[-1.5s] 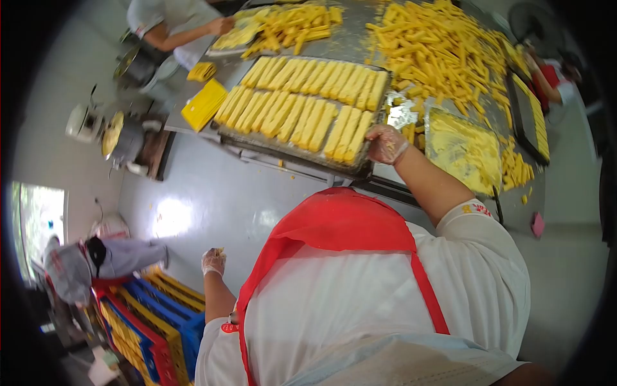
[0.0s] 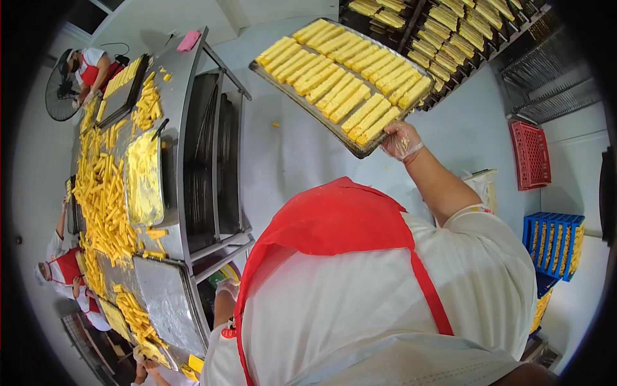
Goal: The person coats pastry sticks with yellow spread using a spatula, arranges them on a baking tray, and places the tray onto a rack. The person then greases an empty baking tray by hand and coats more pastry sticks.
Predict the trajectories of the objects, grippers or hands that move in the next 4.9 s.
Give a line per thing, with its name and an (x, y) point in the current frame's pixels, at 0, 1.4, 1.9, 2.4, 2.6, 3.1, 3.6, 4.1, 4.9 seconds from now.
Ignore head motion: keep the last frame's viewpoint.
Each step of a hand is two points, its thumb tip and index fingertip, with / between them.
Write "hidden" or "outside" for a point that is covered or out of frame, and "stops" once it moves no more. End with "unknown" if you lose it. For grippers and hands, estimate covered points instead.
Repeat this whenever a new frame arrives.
baking tray of coated pastry sticks: (341, 85) (359, 25) hidden hidden hidden hidden hidden hidden hidden
left hand: (239, 285)/(236, 284) (210, 155)/(209, 159) (239, 140)/(237, 148) (299, 161)/(296, 170) (327, 183)/(324, 191) (421, 234)/(416, 240) (397, 231)/(398, 238) (357, 291)/(358, 297) (141, 307)/(143, 313)
right hand: (387, 128)/(370, 109) (347, 34)/(350, 33) (349, 30)/(355, 33) (331, 25)/(336, 29) (318, 27)/(322, 31) (285, 63)/(277, 63) (226, 52)/(223, 49) (126, 92)/(123, 85) (138, 100)/(135, 96)

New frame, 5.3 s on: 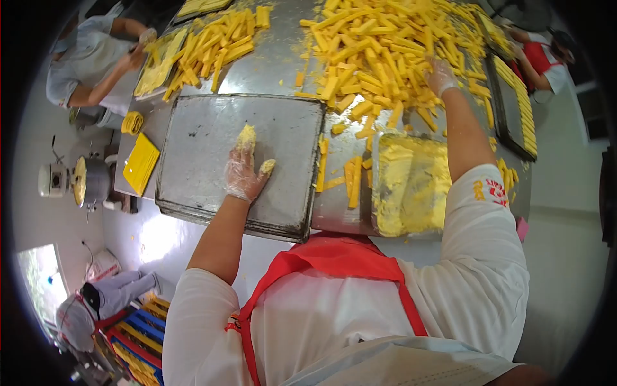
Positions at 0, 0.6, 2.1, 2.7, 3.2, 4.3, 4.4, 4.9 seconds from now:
bunch of yellow pastry sticks: hidden hidden hidden (427, 123) (391, 148) (391, 156) stops
bunch of yellow pastry sticks: hidden hidden hidden hidden hidden (424, 55) (427, 60) (451, 88)
right hand: (429, 72)/(429, 56) (405, 55)/(400, 40) unknown

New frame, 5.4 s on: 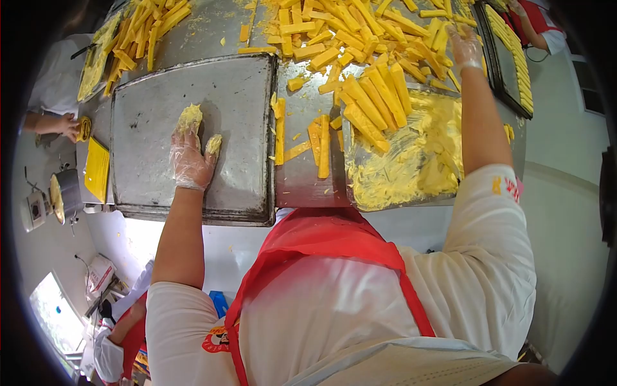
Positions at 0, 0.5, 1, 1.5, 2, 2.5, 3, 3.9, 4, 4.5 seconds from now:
baking tray of coated pastry sticks: hidden (88, 95) (88, 95) (88, 95) (65, 117) outside (445, 377) (425, 299) (422, 299) (434, 286)
left hand: (211, 142)/(193, 118) (209, 143)/(190, 119) (211, 146)/(190, 121) (170, 189)/(145, 165) (151, 315)/(144, 309) (158, 308)/(146, 277) outside (482, 350)/(490, 343) (487, 338)/(496, 329) (495, 322)/(504, 309)
right hand: (443, 28)/(458, 22) (433, 36)/(443, 39) (443, 50)/(449, 39) (143, 29)/(152, 31) (84, 107)/(80, 97) outside/(454, 385) outside (404, 324)/(408, 320) (406, 312)/(409, 309) (430, 291)/(430, 289)

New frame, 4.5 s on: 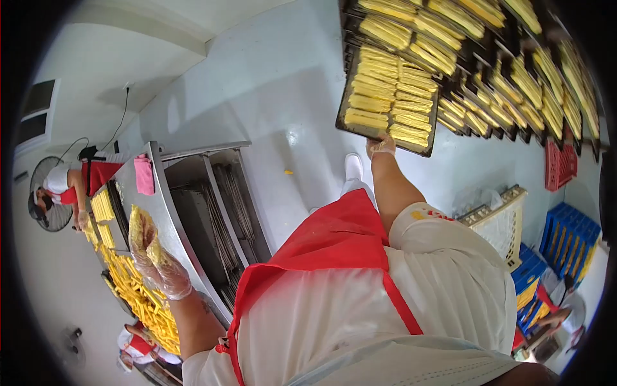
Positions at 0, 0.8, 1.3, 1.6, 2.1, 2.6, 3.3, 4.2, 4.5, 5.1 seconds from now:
left hand: (151, 246)/(136, 219) (151, 191)/(142, 177) (141, 230)/(132, 202) (170, 267)/(156, 234) (252, 253)/(238, 229) unknown
right hand: (381, 130)/(383, 123) (381, 80)/(381, 79) (426, 182)/(426, 178) (433, 276)/(434, 275) (425, 350)/(432, 344) (439, 350)/(441, 345) (453, 315)/(455, 308) (207, 264)/(202, 257) (154, 277)/(150, 276) (150, 299)/(148, 300)

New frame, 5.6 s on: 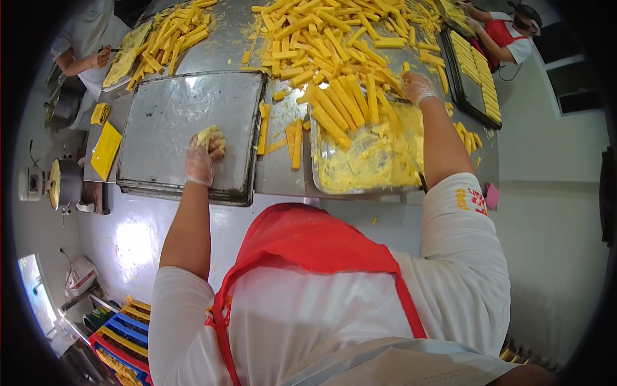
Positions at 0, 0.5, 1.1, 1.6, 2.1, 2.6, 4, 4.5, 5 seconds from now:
black-handled spatula: (421, 178) (421, 178) (421, 178) (421, 178) (421, 178) (421, 178) (421, 178) (425, 169) (433, 151)
bunch of yellow pastry sticks: hidden hidden (371, 28) (407, 44) (368, 98) (373, 110) stops
yellow pastry stick: hidden hidden hidden hidden hidden hidden (332, 149) (338, 155) (383, 152)
left hand: (204, 132)/(212, 127) (213, 132)/(216, 129) (215, 132)/(216, 129) (213, 133)/(217, 130) (215, 137)/(218, 131) (215, 137)/(216, 131) (222, 139)/(223, 128) (335, 131)/(345, 126) (368, 155)/(373, 144)
right hand: (403, 83)/(404, 74) (394, 41)/(393, 36) (376, 38)/(375, 27) (395, 60)/(401, 56) (360, 94)/(370, 69) (377, 52)/(376, 43) (456, 196)/(462, 177) (430, 188)/(438, 175) (438, 155)/(441, 154)

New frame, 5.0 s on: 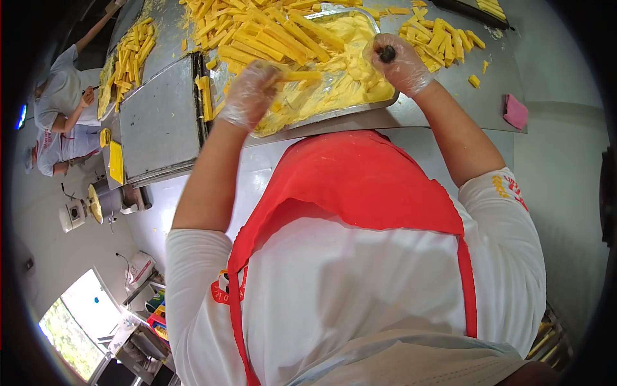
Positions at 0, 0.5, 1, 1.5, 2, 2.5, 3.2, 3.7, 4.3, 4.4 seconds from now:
black-handled spatula: (384, 54) (377, 57) (371, 55) (354, 72) (393, 69) (386, 67) (371, 39) (390, 52) (350, 67) (374, 50)
yellow pastry stick: (297, 76) (313, 80) (317, 89) (314, 83) (213, 95) (123, 159) stops
yellow pastry stick: (253, 90) (253, 90) (253, 90) (253, 90) (253, 90) (253, 90) (259, 103) (302, 90) (315, 94) (320, 96)
left hand: (271, 87)/(274, 73) (289, 94)/(285, 78) (294, 105)/(297, 97) (298, 96)/(288, 79) (201, 114)/(202, 107) (123, 174)/(122, 175) (240, 84)/(249, 79) (282, 97)/(280, 80) (294, 106)/(291, 95) (295, 108)/(295, 99)
right hand: (369, 54)/(374, 51) (355, 57)/(360, 55) (349, 56)/(355, 56) (337, 73)/(340, 67) (362, 68)/(366, 67) (354, 69)/(356, 65) (354, 40)/(353, 29) (371, 55)/(378, 52) (343, 67)/(348, 66) (351, 58)/(357, 59)

